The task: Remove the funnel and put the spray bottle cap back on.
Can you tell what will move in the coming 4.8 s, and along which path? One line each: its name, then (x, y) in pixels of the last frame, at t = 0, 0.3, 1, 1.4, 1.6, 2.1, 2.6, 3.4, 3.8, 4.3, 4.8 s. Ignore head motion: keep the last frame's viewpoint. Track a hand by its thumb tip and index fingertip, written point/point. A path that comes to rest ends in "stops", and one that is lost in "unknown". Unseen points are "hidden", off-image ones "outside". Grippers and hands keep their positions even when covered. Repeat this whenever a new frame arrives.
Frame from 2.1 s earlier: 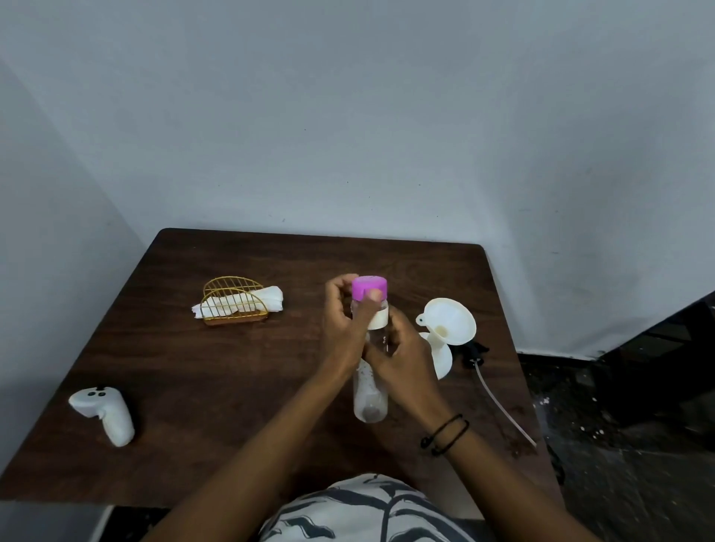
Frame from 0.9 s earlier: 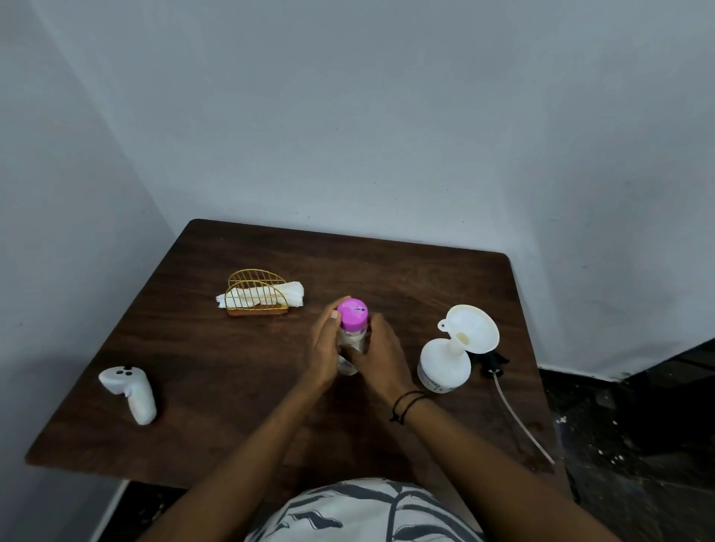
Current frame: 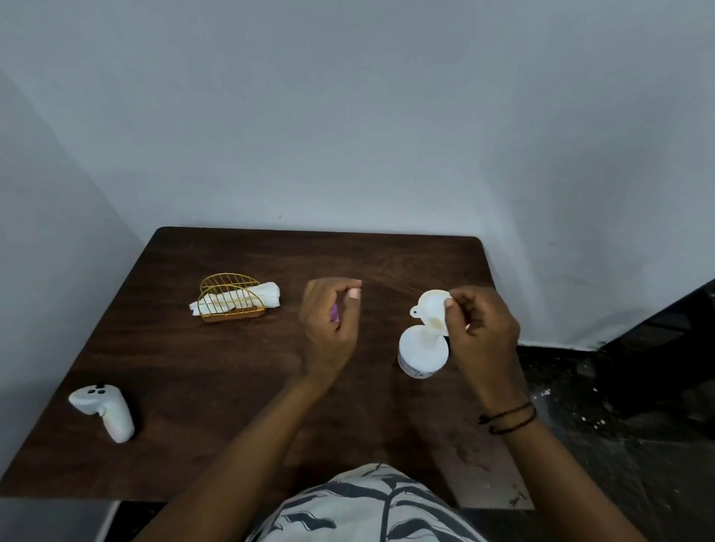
white plastic funnel: (435, 312) (435, 312) (441, 294) (407, 285) (394, 297) (379, 316) (377, 326) (363, 327) stops
black spray trigger cap with tube: (467, 340) (467, 340) (467, 340) (467, 340) (467, 340) (467, 340) (467, 340) (467, 340) (477, 336) (473, 335) (496, 299)
left hand: (349, 287)/(355, 285) (411, 307)/(414, 296) (415, 299)/(417, 284) (385, 280)/(384, 277) (375, 292)/(374, 290) (371, 307)/(365, 307) (369, 317)/(364, 319) (433, 290)/(437, 276) (498, 354)/(491, 339) (479, 360)/(468, 344) (497, 336)/(489, 306)
right hand: (454, 302)/(450, 300) (474, 313)/(471, 309) (465, 305)/(467, 288) (431, 275)/(428, 273) (412, 281)/(410, 284) (392, 301)/(394, 307) (390, 313)/(391, 316) (473, 306)/(471, 308) (485, 341)/(489, 338) (474, 342)/(485, 348) (495, 314)/(515, 297)

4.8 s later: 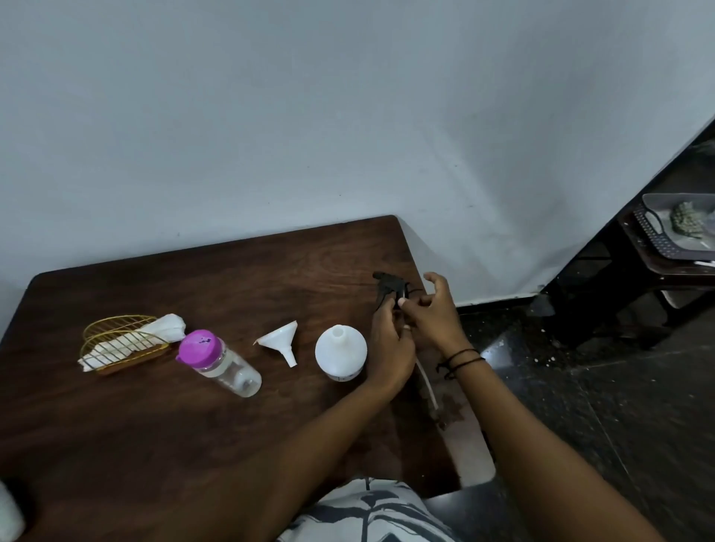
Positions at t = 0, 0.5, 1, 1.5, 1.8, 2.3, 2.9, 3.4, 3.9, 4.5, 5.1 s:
black spray trigger cap with tube: (394, 287) (340, 223) (316, 224) (326, 262) (333, 301) (330, 323) (325, 315) (320, 316) (329, 318) (334, 324) (340, 323)
left hand: (404, 323)/(393, 294) (332, 277)/(333, 242) (306, 296)/(309, 271) (332, 335)/(329, 314) (339, 337)/(337, 330) (339, 339)/(335, 329) (346, 339)/(333, 332) (335, 343)/(337, 331) (340, 337)/(330, 330) (333, 344)/(331, 327) (332, 351)/(337, 337)
right hand: (401, 300)/(420, 276) (352, 251)/(364, 220) (326, 253)/(339, 218) (334, 286)/(344, 260) (339, 321)/(343, 301) (335, 339)/(333, 321) (336, 333)/(341, 321) (323, 333)/(322, 282) (328, 336)/(332, 282) (336, 340)/(351, 284) (325, 346)/(361, 294)

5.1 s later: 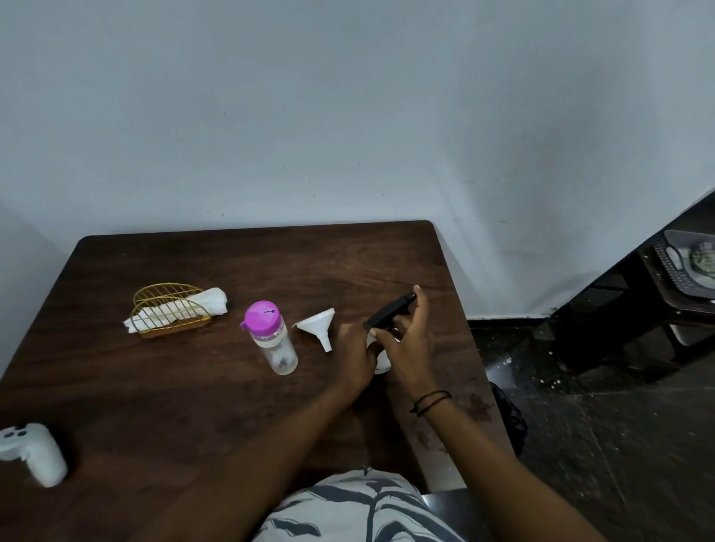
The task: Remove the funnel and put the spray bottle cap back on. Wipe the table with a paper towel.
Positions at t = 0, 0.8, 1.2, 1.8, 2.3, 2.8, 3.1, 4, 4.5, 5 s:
black spray trigger cap with tube: (390, 312) (396, 315) (393, 315) (399, 318) (447, 355) (420, 388) (419, 384) (420, 392) (439, 349) (457, 278)
white spray bottle: (381, 352) (385, 352) (382, 354) (386, 366) (429, 432) (442, 489) (447, 484) (451, 491) (445, 426) (436, 326)
left hand: (373, 340)/(382, 327) (373, 341)/(376, 346) (377, 344)/(380, 332) (379, 343)/(387, 350) (419, 395)/(415, 402) (366, 380)/(371, 386) (369, 377)/(371, 384) (374, 377)/(374, 385) (376, 369)/(378, 375) (379, 355)/(380, 362)
right hand: (371, 333)/(410, 288) (374, 334)/(414, 299) (377, 338)/(409, 297) (364, 336)/(400, 305) (420, 359)/(422, 359) (398, 401)/(408, 414) (399, 398)/(412, 403) (402, 408)/(419, 424) (417, 364)/(427, 372) (433, 279)/(437, 278)

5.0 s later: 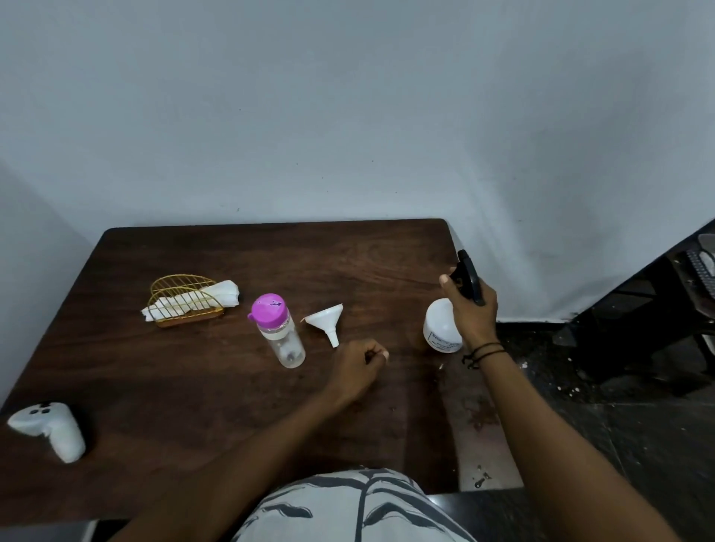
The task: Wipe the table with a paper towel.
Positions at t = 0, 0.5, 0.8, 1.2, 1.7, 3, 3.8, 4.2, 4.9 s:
white paper towel: (200, 300) (200, 300) (200, 300) (200, 300) (200, 300) (209, 299) (187, 277) (178, 254) (312, 249)
left hand: (384, 353)/(386, 359) (382, 348)/(383, 355) (380, 337)/(383, 339) (336, 284)/(344, 284) (184, 267)/(192, 264) (176, 304)/(176, 286) (178, 299)/(174, 279) (190, 273)/(180, 259) (285, 251)/(291, 231)
right hand: (442, 277)/(446, 276) (426, 297)/(452, 284) (430, 328)/(458, 314) (347, 275)/(340, 277) (194, 259)/(184, 257) (228, 297)/(226, 290) (200, 267)/(192, 262) (194, 241)/(183, 234) (345, 259)/(345, 259)

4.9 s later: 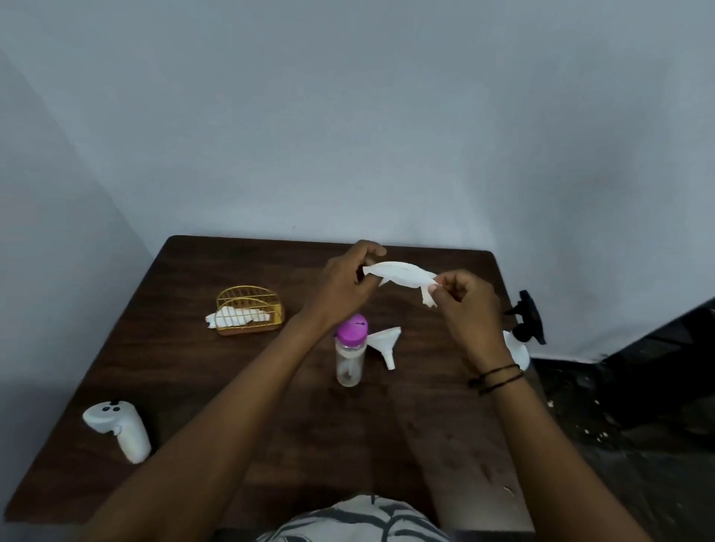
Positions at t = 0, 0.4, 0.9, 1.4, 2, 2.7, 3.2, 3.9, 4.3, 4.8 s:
white paper towel: (401, 274) (483, 331) (455, 403) (435, 409) (452, 382) (460, 385) (417, 380) (448, 426) (481, 423) (573, 447)
left hand: (378, 275)/(385, 256) (455, 309)/(440, 318) (430, 377)/(427, 370) (421, 378)/(423, 367) (417, 380)/(423, 370) (408, 378)/(418, 363) (415, 376)/(413, 362) (424, 391)/(431, 380) (468, 396)/(471, 400) (568, 433)/(580, 433)
right hand: (433, 287)/(433, 287) (514, 339)/(505, 344) (482, 420)/(483, 423) (455, 436)/(453, 415) (464, 394)/(457, 381) (471, 400)/(466, 394) (424, 389)/(418, 379) (455, 461)/(456, 455) (496, 418)/(484, 414) (583, 441)/(590, 432)

